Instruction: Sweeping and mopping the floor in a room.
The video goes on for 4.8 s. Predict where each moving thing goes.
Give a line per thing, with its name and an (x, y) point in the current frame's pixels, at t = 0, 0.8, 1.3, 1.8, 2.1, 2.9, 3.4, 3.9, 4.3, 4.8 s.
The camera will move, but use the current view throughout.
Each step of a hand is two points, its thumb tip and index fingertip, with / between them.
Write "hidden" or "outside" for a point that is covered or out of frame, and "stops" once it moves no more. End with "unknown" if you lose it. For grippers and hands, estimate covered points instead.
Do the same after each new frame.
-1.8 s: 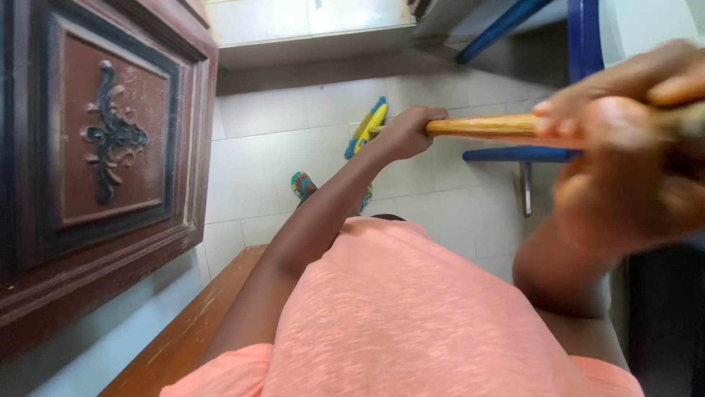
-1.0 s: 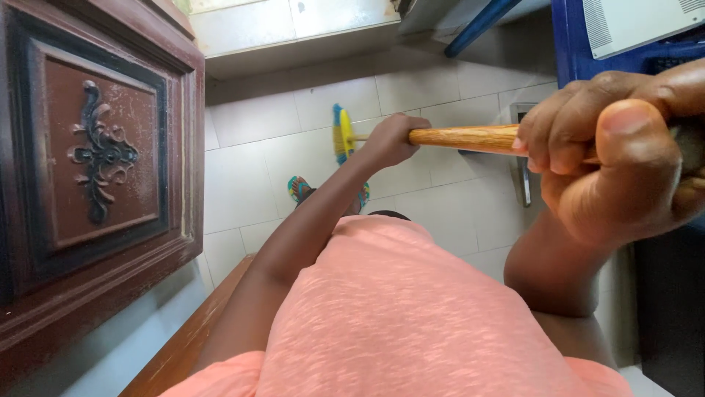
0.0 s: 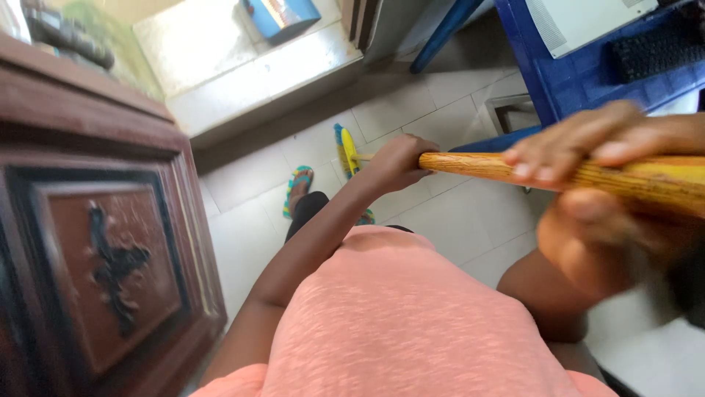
yellow broom with wooden handle: (434, 162) (378, 210) (359, 225) (357, 245) (353, 250) (358, 212) (380, 186) (407, 149) (452, 172) (460, 186)
left hand: (433, 172)/(433, 162) (369, 193)/(382, 187) (360, 220)/(362, 216) (362, 235)/(361, 229) (360, 240)/(357, 233) (356, 207)/(361, 202) (374, 178)/(389, 180) (369, 171)/(387, 183) (405, 182)/(419, 190) (421, 193)/(424, 198)
right hand: (574, 191)/(607, 153) (358, 140)/(365, 173) (352, 181)/(355, 210) (349, 211)/(356, 236) (347, 219)/(352, 245) (360, 155)/(357, 185) (379, 112)/(386, 127) (456, 159)/(505, 161) (615, 245)/(663, 272) (532, 273)/(588, 287)

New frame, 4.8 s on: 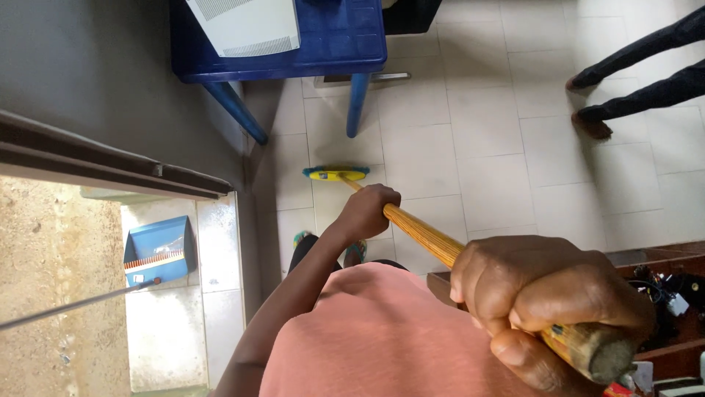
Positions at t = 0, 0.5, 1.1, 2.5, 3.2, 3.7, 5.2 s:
yellow broom with wooden handle: (399, 216) (368, 191) (346, 172) (295, 135) (293, 137) (301, 146) (316, 164)
left hand: (386, 212)/(392, 211) (368, 193)/(374, 188) (358, 180)/(362, 177) (313, 140)/(313, 131) (301, 146)/(301, 127) (317, 158)/(317, 141) (330, 172)/(329, 157)
right hand: (502, 342)/(527, 313) (405, 293)/(418, 274) (391, 257)/(365, 236) (276, 194)/(287, 183) (282, 166)/(290, 171) (302, 179)/(307, 182) (356, 206)/(363, 206)

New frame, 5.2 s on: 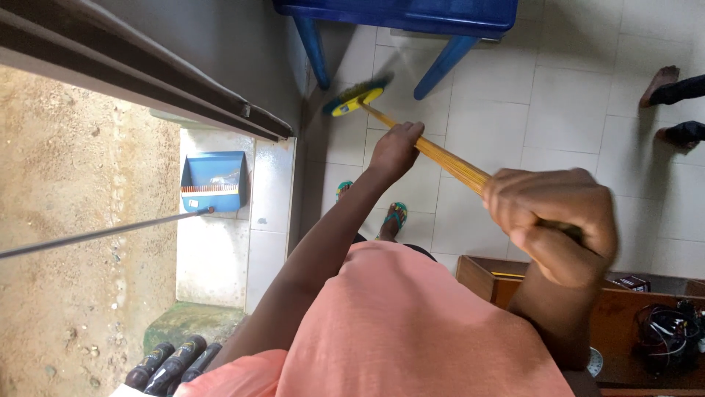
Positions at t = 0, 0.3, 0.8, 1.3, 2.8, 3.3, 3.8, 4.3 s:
yellow broom with wooden handle: (428, 149) (426, 154) (419, 161) (421, 162) (501, 215) (456, 169) (451, 225) (434, 280)
left hand: (415, 147)/(419, 131) (410, 151)/(413, 136) (407, 156)/(408, 140) (407, 154)/(405, 142) (462, 188)/(462, 183) (431, 147)/(430, 144) (436, 198)/(435, 193) (429, 242)/(429, 235)
right hand: (530, 237)/(540, 241) (544, 260)/(551, 264) (538, 257)/(558, 260) (561, 272)/(582, 262) outside (564, 244)/(557, 264) (571, 335)/(559, 350) outside

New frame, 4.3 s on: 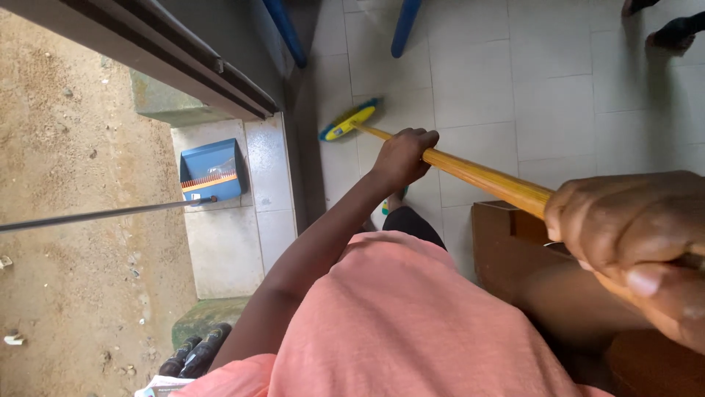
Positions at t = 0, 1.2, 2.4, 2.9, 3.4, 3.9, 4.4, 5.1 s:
yellow broom with wooden handle: (436, 159) (466, 152) (459, 133) (473, 137) (484, 124) (498, 153) (495, 134) (517, 144)
left hand: (430, 155)/(428, 147) (442, 149)/(437, 144) (437, 132)/(435, 127) (461, 140)/(453, 136) (462, 134)/(457, 125) (481, 163)/(471, 152) (473, 145)/(468, 134) (493, 152)/(485, 141)
right hand: (617, 260)/(633, 265) outside outside (684, 89)/(678, 151) outside outside (664, 163)/(680, 171) outside

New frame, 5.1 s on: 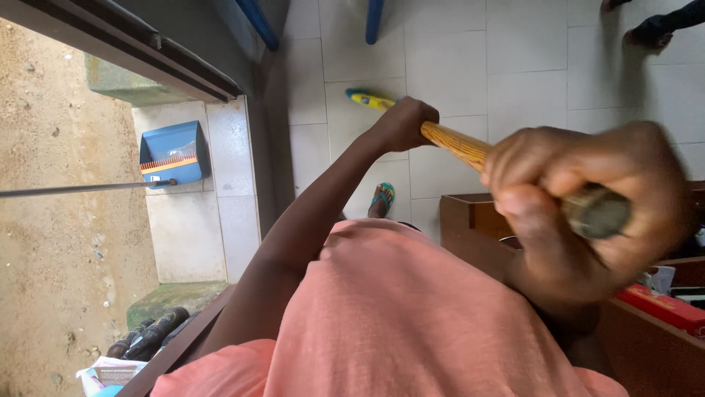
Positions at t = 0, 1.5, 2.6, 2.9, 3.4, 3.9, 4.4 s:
yellow broom with wooden handle: (434, 132) (404, 164) (416, 137) (430, 139) (381, 164) (284, 179) (214, 166)
left hand: (438, 143)/(432, 131) (416, 178)/(412, 170) (420, 149)/(420, 135) (410, 159)/(411, 154) (376, 178)/(380, 167) (294, 193)/(291, 171) (197, 184)/(189, 174)
right hand: (518, 182)/(554, 176) (555, 230)/(545, 224) (438, 132)/(462, 125) (391, 149)/(413, 141) (342, 180)/(353, 176) (239, 200)/(252, 194) (183, 184)/(195, 180)

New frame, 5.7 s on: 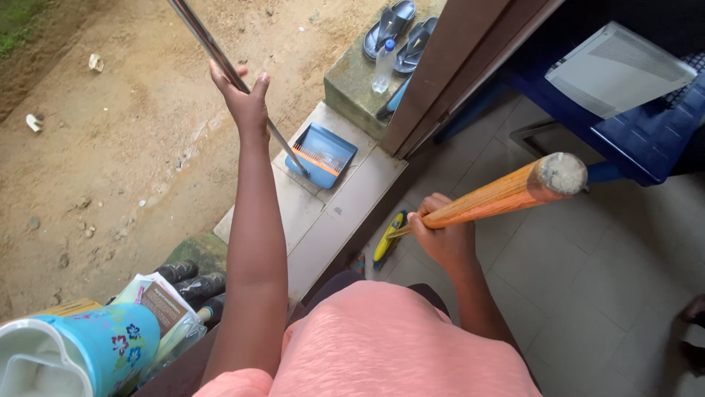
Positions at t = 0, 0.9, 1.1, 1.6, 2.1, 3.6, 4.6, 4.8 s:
yellow broom with wooden handle: (436, 218) (498, 272) (516, 296) (561, 365) outside (552, 323) (565, 315) (563, 317)
blue long-handled dustpan: (321, 157) (336, 172) (353, 182) (412, 226) (430, 262) (396, 252) stops
left hand: (267, 80)/(217, 65) (348, 114)/(337, 116) (360, 124)/(348, 128) (447, 204)/(436, 200) (479, 257)/(477, 251) (431, 257)/(425, 254) (446, 246)/(457, 242) (446, 245)/(456, 242)
right hand: (412, 215)/(426, 222) (471, 262)/(484, 273) (489, 283)/(502, 295) (537, 342)/(545, 354) (582, 382)/(587, 393) (539, 315)/(543, 316) (578, 298)/(581, 315) (576, 301)/(577, 316)

